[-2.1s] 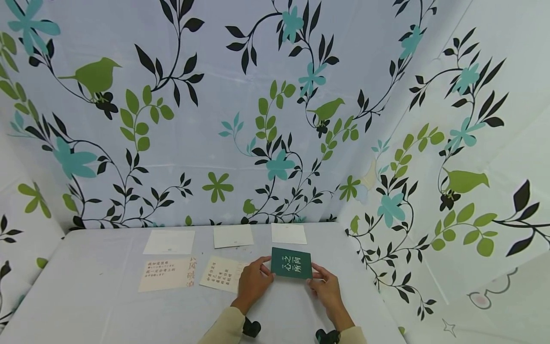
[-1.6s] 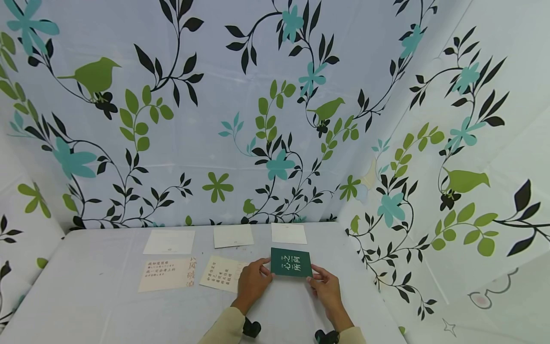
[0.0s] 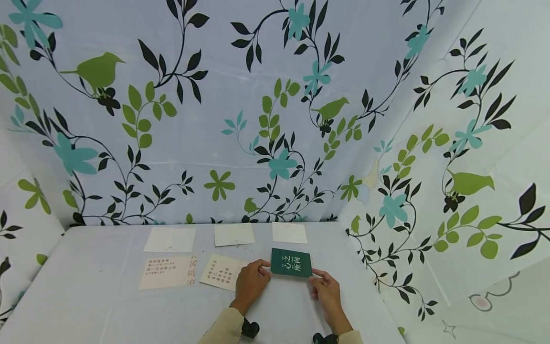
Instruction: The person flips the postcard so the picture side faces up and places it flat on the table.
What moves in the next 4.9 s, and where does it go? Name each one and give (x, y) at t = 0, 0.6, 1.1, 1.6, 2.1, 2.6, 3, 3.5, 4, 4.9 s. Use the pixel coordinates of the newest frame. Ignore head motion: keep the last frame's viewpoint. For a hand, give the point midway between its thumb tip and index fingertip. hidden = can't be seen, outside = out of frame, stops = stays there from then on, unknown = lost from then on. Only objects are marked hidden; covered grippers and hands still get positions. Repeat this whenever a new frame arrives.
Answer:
left hand: (266, 268) (267, 269) (265, 269) (264, 269) (264, 268) (265, 268) (264, 266) (265, 262) (265, 252) (265, 239)
right hand: (306, 274) (307, 274) (307, 276) (306, 277) (304, 276) (306, 274) (306, 271) (305, 264) (304, 253) (302, 239)

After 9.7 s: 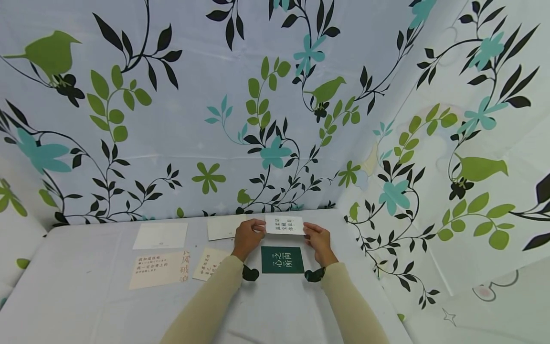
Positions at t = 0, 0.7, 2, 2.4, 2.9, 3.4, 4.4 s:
left hand: (261, 227) (261, 230) (220, 228) (209, 228) (206, 232) (205, 232) (202, 227)
right hand: (300, 225) (295, 227) (262, 227) (252, 228) (242, 230) stops

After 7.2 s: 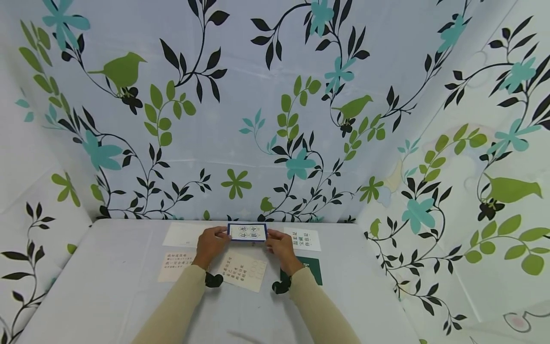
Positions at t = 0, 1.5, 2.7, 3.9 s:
left hand: (224, 232) (225, 240) (214, 235) (175, 231)
right hand: (262, 235) (262, 242) (252, 237) (220, 238)

